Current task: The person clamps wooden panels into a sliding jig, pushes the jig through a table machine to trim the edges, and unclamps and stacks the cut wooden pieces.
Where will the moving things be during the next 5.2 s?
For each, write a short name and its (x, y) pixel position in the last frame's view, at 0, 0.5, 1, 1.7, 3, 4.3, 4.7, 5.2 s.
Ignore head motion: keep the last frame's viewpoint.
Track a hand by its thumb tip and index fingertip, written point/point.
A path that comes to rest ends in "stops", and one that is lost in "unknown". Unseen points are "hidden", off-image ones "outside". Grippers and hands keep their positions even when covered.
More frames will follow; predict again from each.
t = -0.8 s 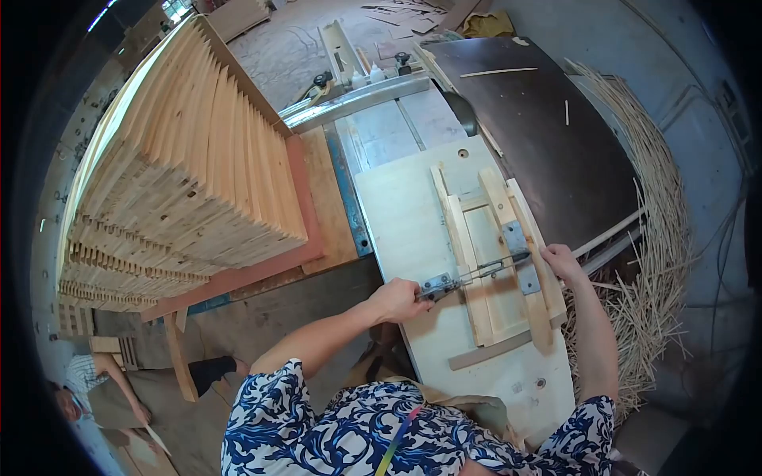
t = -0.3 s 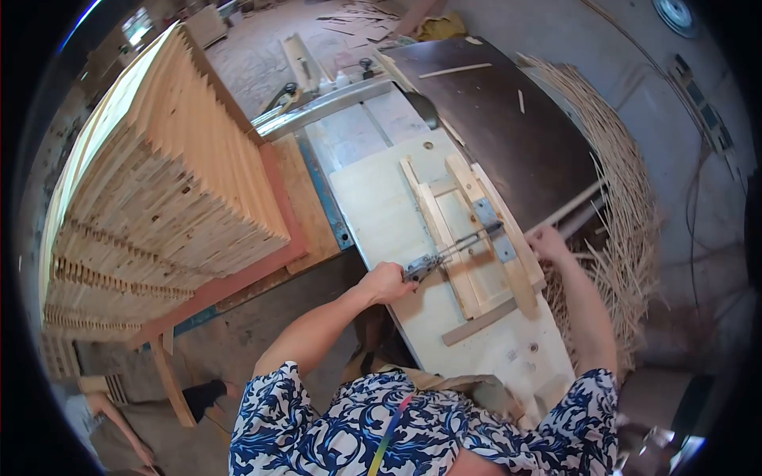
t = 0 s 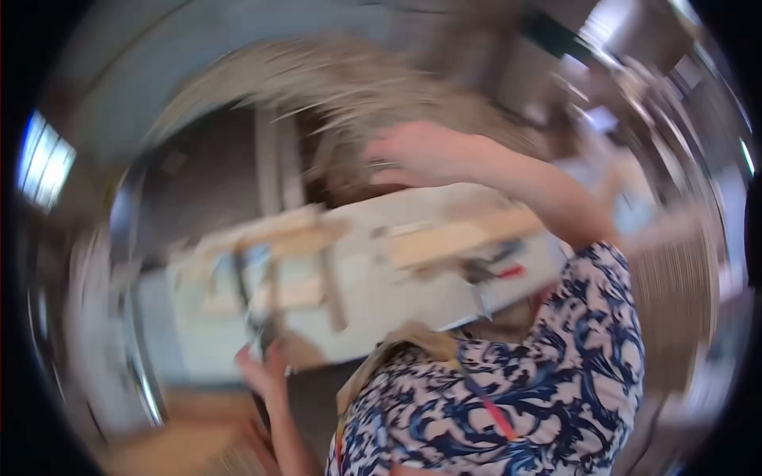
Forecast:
sliding jig board: (357, 274) (357, 274) (357, 274) (357, 274) (357, 274) (329, 271) (328, 271) (339, 276)
framed wooden panel: hidden (601, 301) (630, 281) (427, 42) (436, 196) (432, 217) stops
red-handled toggle clamp: (488, 269) (488, 269) (488, 269) (488, 269) (447, 259) (450, 272) stops
left hand: (271, 341)/(256, 346) (417, 168)/(411, 142) (428, 138)/(430, 130) (363, 29)/(368, 32) (442, 166)/(418, 162) (267, 327)/(277, 340) (262, 330)/(275, 341) (264, 330)/(280, 346)
right hand: (390, 182)/(384, 160) (593, 307)/(606, 308) (630, 303)/(637, 291) (551, 226)/(565, 212) (468, 315)/(478, 305) (517, 223)/(538, 239) stops

